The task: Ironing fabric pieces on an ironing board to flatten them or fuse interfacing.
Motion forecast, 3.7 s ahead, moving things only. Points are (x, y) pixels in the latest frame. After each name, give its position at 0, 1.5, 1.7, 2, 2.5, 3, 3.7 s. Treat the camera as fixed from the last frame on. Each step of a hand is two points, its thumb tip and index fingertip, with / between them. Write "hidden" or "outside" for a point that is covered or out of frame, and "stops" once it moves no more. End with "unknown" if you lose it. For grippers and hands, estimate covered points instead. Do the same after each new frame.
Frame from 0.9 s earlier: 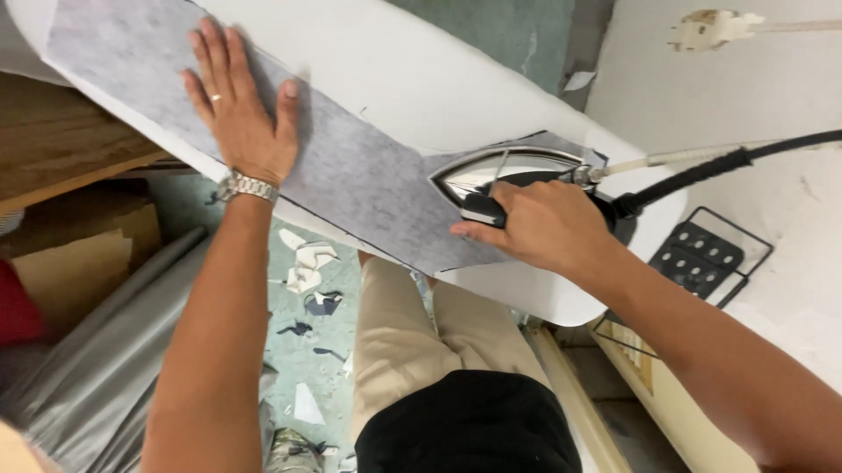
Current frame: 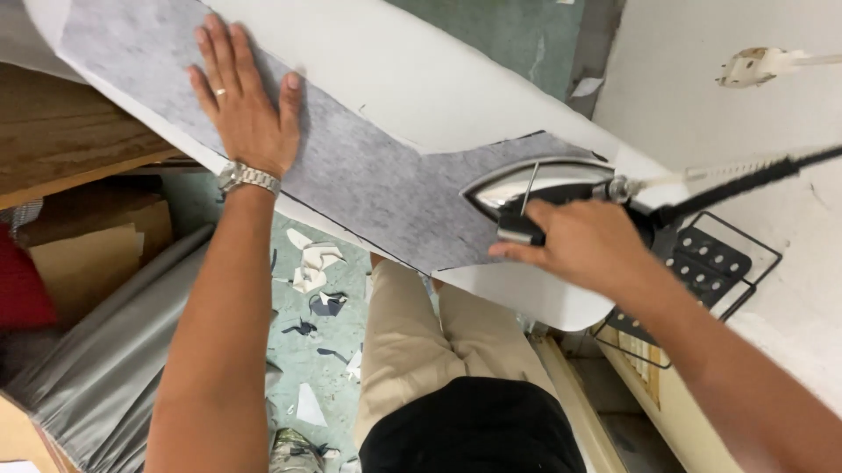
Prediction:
steel steam iron with black handle: (559, 200) (403, 235) (423, 254) (450, 272) (640, 383) (673, 302) (675, 297)
right hand: (496, 255)/(547, 244) (333, 267)/(393, 250) (361, 286)/(419, 265) (386, 306)/(436, 274) (664, 347)/(647, 372) (749, 269)/(702, 290) (603, 307)/(657, 301)

